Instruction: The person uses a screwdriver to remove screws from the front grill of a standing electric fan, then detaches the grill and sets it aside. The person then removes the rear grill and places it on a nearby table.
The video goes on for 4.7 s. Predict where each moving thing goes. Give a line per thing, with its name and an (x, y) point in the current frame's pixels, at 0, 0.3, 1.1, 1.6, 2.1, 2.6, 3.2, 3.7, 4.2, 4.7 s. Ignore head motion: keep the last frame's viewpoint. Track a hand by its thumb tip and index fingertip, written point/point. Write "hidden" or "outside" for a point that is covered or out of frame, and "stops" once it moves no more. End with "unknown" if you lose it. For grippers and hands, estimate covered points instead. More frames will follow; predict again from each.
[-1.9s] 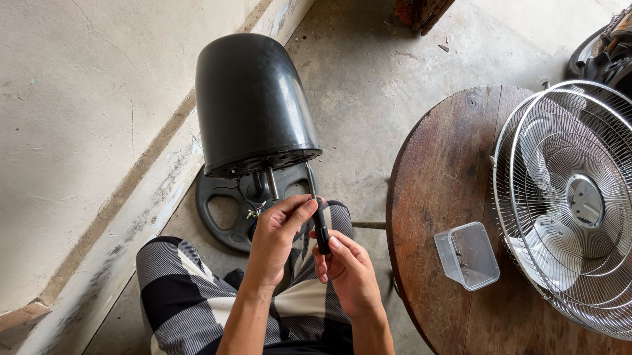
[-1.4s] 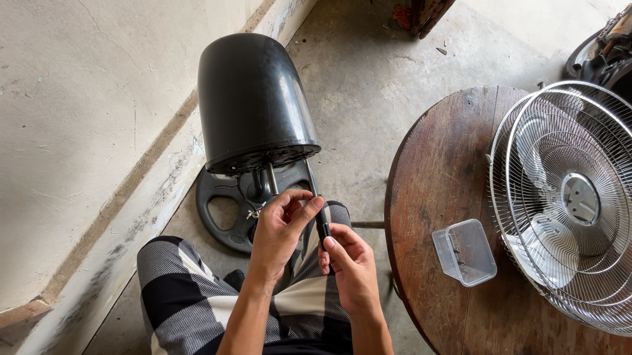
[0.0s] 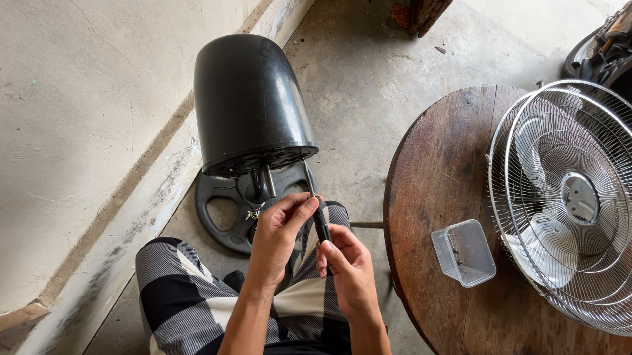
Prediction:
right hand: (325, 242)/(319, 230) (332, 237)/(318, 232) (337, 234)/(317, 230) (328, 240)/(325, 228) (328, 238)/(316, 231) (328, 239)/(321, 230) (332, 240)/(309, 234) (317, 243)/(316, 227) stops

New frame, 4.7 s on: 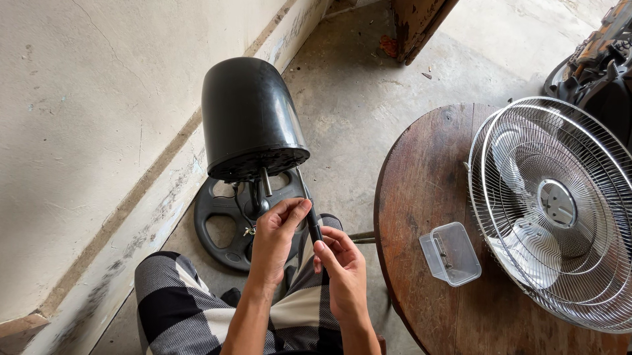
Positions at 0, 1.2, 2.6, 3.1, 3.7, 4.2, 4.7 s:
left hand: (305, 204)/(311, 207) (311, 205)/(308, 207) (295, 197)/(304, 203) (272, 190)/(287, 197) (303, 209)/(301, 212) (299, 207)/(307, 209) (296, 207)/(313, 210)
right hand: (317, 244)/(318, 229) (315, 244)/(320, 230) (320, 244)/(318, 228) (313, 248)/(314, 233) (306, 254)/(309, 238) stops

